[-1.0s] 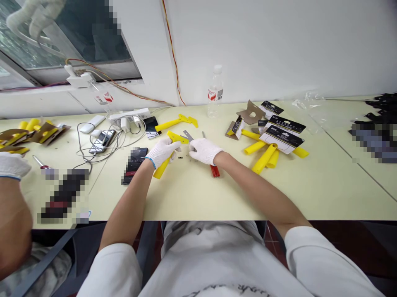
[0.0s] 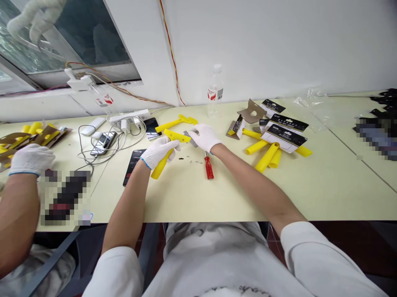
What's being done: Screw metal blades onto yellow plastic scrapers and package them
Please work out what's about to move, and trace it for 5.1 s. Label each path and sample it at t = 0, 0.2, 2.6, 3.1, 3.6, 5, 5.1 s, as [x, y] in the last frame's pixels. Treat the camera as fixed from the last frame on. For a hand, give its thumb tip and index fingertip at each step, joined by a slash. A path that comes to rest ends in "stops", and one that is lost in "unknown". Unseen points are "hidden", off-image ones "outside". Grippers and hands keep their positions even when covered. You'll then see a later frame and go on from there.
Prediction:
yellow plastic scraper: [167, 151] [167, 152] [178, 123] stops
yellow scraper with metal blade: [247, 132] [247, 132] hidden [233, 110] [207, 121] [158, 118] [157, 118]
folded cardboard packaging card: [236, 126] [236, 126] hidden [229, 103] [205, 122] [216, 128] [236, 105]
left hand: [180, 144]/[177, 149] [181, 143]/[178, 151] [239, 151]/[237, 145] [203, 126]/[206, 122] [184, 126]/[183, 126] [135, 110]/[136, 120] [133, 111]/[135, 119]

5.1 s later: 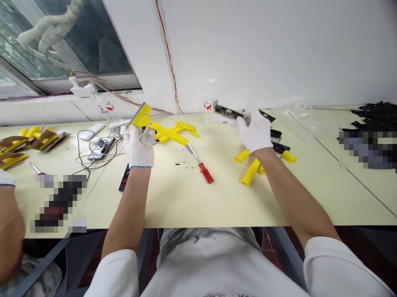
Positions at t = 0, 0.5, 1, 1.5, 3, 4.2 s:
yellow scraper with metal blade: [156, 126] [187, 144] [175, 141] [166, 145] [166, 146] [171, 144]
folded cardboard packaging card: [230, 116] [241, 124] stops
red-handled screwdriver: [201, 165] [201, 165] [202, 166] [204, 162] [219, 152] [209, 162]
left hand: [134, 119]/[135, 126] [169, 126]/[166, 133] [180, 132]/[180, 138] [166, 134]/[169, 139] [171, 137]/[170, 140] [178, 147]/[178, 141]
right hand: [232, 121]/[230, 122] [194, 168]/[195, 162] [199, 171]/[207, 167] [206, 168]/[211, 167] [215, 154]/[221, 162] [207, 168]/[211, 171]

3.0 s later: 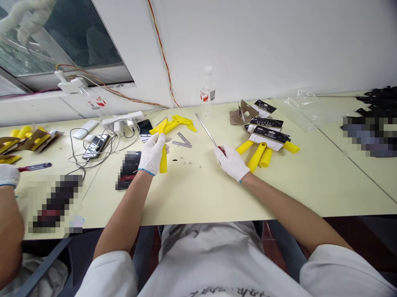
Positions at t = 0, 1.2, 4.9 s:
yellow scraper with metal blade: [162, 142] [166, 140] [171, 143]
red-handled screwdriver: [217, 146] [207, 157] [212, 156]
left hand: [166, 132]/[166, 135] [174, 142]/[174, 136] [175, 144]/[173, 139]
right hand: [213, 149]/[219, 156] [205, 163]/[209, 166] [208, 160]/[219, 167]

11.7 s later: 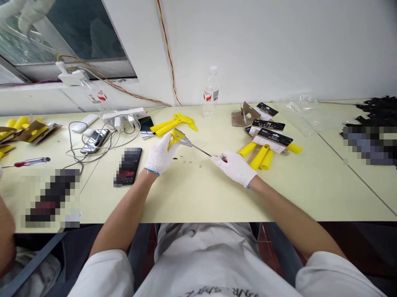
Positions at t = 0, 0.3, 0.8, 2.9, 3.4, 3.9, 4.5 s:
yellow scraper with metal blade: [172, 141] [172, 141] [170, 148] [169, 164] stops
red-handled screwdriver: [212, 157] [211, 156] [218, 149] hidden hidden [229, 151] [228, 150]
left hand: [174, 143]/[173, 139] [175, 144]/[173, 139] [177, 142]/[179, 140] [184, 149]/[185, 159] [184, 151]/[184, 161] stops
right hand: [210, 157]/[222, 164] [210, 157]/[223, 164] [220, 153]/[223, 155] unknown

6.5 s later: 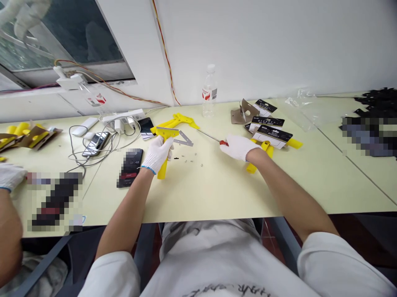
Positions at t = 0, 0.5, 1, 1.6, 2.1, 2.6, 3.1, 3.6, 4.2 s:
red-handled screwdriver: [220, 142] [213, 151] [211, 154] [211, 155] [211, 151] [211, 155] stops
right hand: [215, 150]/[225, 150] [210, 153]/[215, 163] [209, 156]/[215, 164] [210, 155]/[214, 164] [211, 154]/[214, 156] [210, 156]/[217, 164] [210, 157]/[218, 161] [214, 151]/[220, 164] [215, 151]/[220, 165]

